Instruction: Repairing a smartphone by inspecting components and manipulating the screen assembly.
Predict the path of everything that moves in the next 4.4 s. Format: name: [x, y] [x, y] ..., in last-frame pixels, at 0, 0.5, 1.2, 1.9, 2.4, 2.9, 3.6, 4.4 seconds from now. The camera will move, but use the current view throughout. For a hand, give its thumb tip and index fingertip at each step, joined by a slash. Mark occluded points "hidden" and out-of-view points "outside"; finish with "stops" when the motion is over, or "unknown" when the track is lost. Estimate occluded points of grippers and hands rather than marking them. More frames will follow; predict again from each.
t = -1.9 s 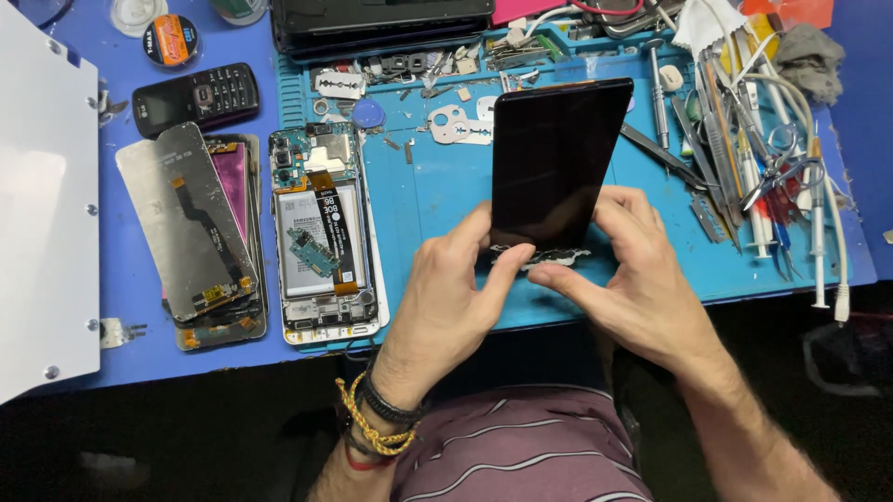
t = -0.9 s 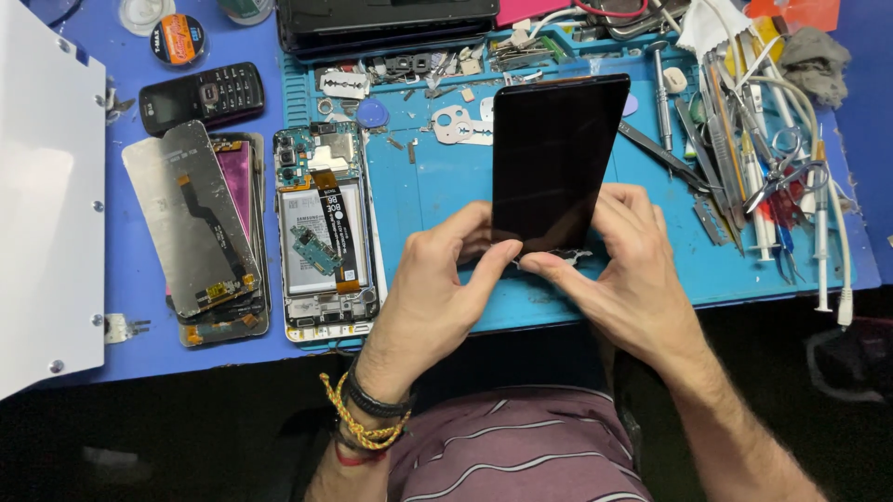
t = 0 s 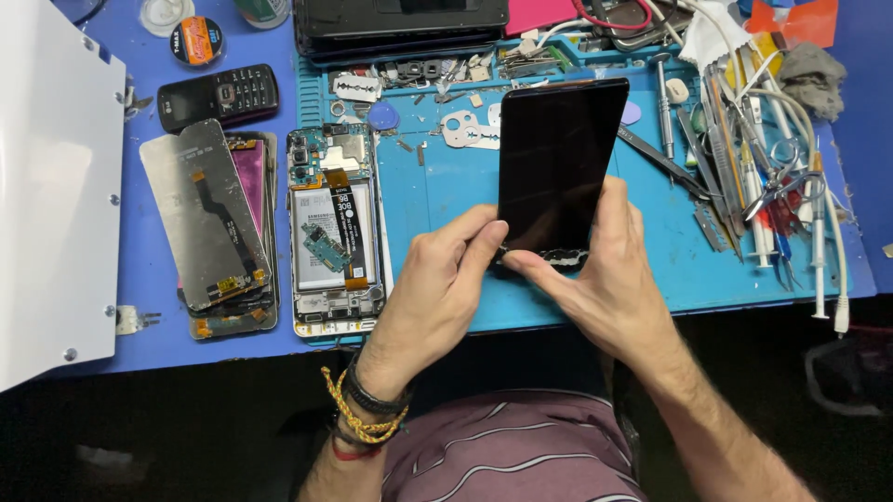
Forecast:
black smartphone: [557, 172] [563, 178] [553, 169] [546, 177] stops
left hand: [499, 235]/[502, 240] [502, 258]/[518, 217] [493, 230]/[503, 233] [527, 286]/[519, 236] [501, 255]/[501, 238] [504, 280]/[514, 228] [501, 258]/[512, 232] [499, 252]/[496, 239]
right hand: [513, 265]/[566, 179] [514, 244]/[558, 181] [508, 267]/[557, 174] [491, 253]/[551, 177] [506, 271]/[549, 175] [497, 250]/[547, 176] [499, 268]/[532, 187] [507, 268]/[549, 171]

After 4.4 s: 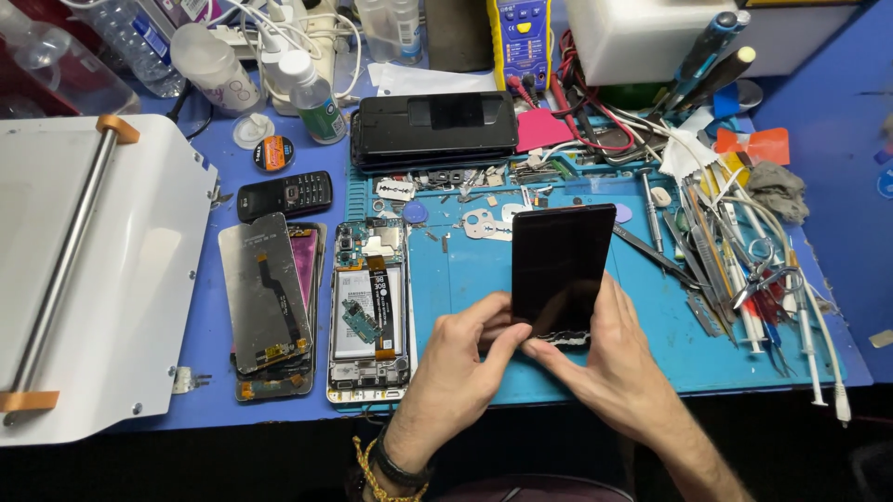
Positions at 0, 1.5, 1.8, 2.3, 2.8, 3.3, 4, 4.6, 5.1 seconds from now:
left hand: [523, 334]/[520, 324] [516, 364]/[518, 333] [539, 352]/[541, 316] [520, 344]/[518, 336] [539, 371]/[534, 333] [520, 342]/[520, 333] [549, 367]/[540, 321] [530, 348]/[520, 324] [542, 342]/[529, 329]
right hand: [530, 351]/[565, 266] [516, 344]/[564, 272] [532, 349]/[565, 272] [520, 369]/[563, 263] [523, 342]/[562, 274] [531, 356]/[562, 264] [537, 347]/[564, 268] [534, 338]/[559, 278] [548, 348]/[562, 276]

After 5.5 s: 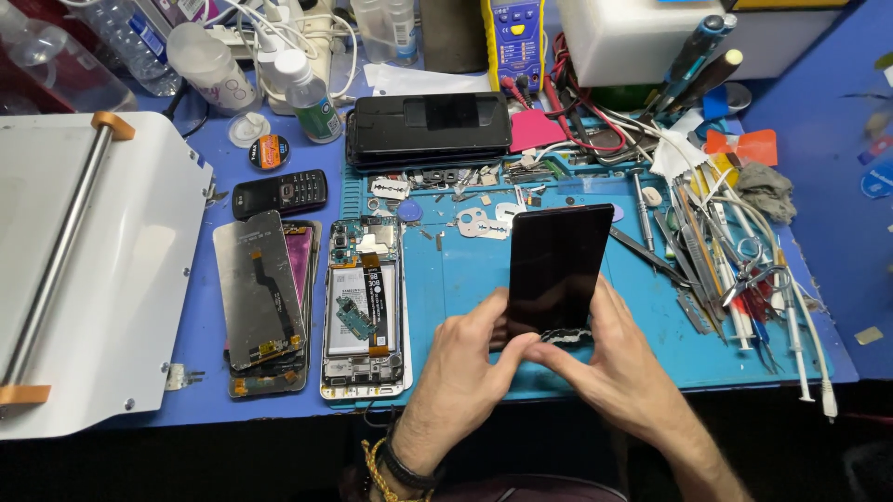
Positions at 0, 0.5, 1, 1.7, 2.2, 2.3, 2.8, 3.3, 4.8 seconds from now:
left hand: [531, 342]/[523, 323] [556, 358]/[535, 318] [536, 341]/[529, 315] [538, 324]/[526, 325] [536, 347]/[526, 312] [538, 360]/[523, 320] [547, 337]/[531, 316] [545, 352]/[533, 304] [568, 357]/[547, 287]
right hand: [527, 353]/[546, 277] [538, 344]/[555, 279] [537, 352]/[547, 281] [550, 351]/[556, 274] [543, 341]/[558, 290] [540, 341]/[556, 284] [561, 355]/[557, 302] [553, 342]/[560, 290] [568, 339]/[585, 311]

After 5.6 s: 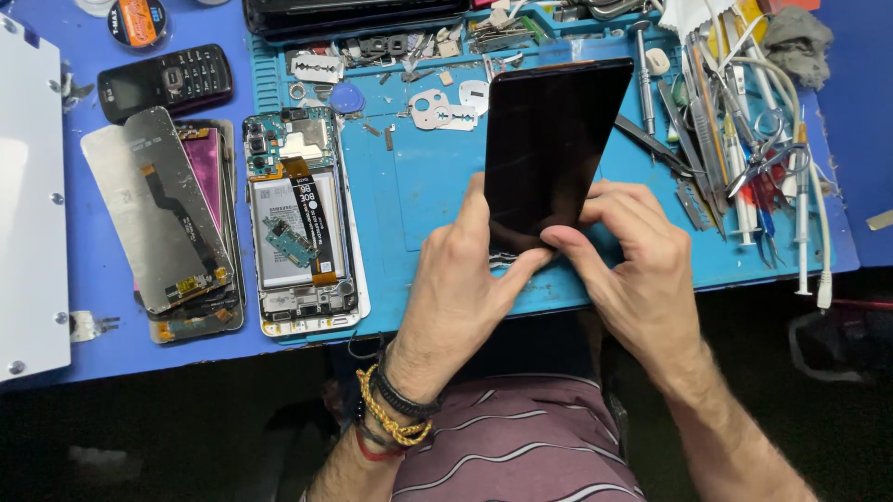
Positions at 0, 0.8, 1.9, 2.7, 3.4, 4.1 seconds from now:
black smartphone: [548, 158] [550, 162] [550, 166] [547, 164] [537, 180] [545, 184]
left hand: [541, 258]/[505, 178] [542, 250]/[505, 178] [546, 255]/[521, 201] [545, 243]/[513, 178] [538, 251]/[521, 199] [526, 238]/[525, 212]
right hand: [550, 243]/[574, 225] [562, 248]/[567, 230] [562, 243]/[572, 230] [562, 263]/[556, 218] [567, 261]/[556, 231] [568, 261]/[561, 232]

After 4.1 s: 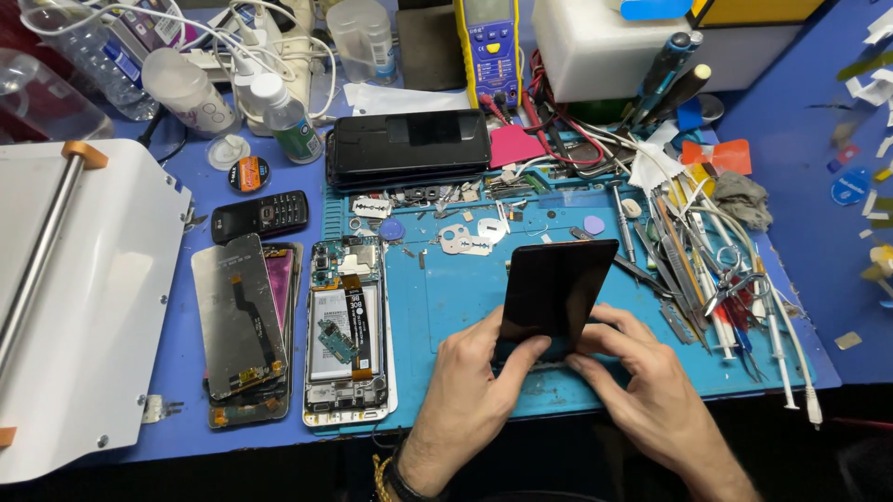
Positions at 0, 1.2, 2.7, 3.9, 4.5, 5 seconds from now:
black smartphone: [553, 301] [515, 283] [476, 270] [470, 337] [471, 341] [466, 333]
left hand: [538, 345]/[537, 323] [522, 331]/[523, 316] [510, 326]/[509, 317] [533, 342]/[521, 317] [538, 351]/[537, 329] [529, 343]/[526, 333]
right hand: [577, 368]/[568, 342] [558, 338]/[548, 347] [569, 335]/[556, 321] [564, 313]/[555, 309] [558, 322]/[566, 341] [594, 303]/[559, 330]

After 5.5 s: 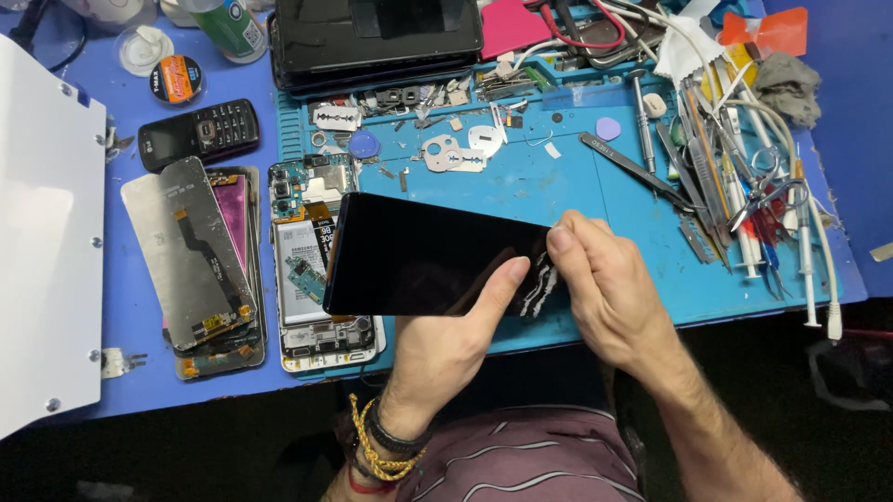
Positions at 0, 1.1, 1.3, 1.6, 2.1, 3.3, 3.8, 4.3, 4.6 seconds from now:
black smartphone: [442, 257] [444, 259] [443, 254] [434, 255] [438, 256] [347, 262] [370, 260] [375, 257] [376, 263]
small white adhesive strip: hidden hidden hidden hidden hidden [550, 229] [568, 180] hidden hidden
left hand: [518, 273]/[511, 249] [520, 278]/[513, 255] [519, 273]/[510, 248] [510, 271]/[504, 256] [513, 271]/[508, 250] [415, 234]/[400, 214] [451, 238]/[425, 217] [453, 236]/[446, 235] [451, 240]/[452, 242]
right hand: [556, 236]/[562, 271] [543, 244]/[562, 273] [555, 234]/[564, 271] [582, 236]/[556, 269] [560, 231]/[548, 259] [564, 234]/[558, 231] [561, 225]/[567, 146] [528, 252]/[534, 249] [540, 236]/[532, 207]

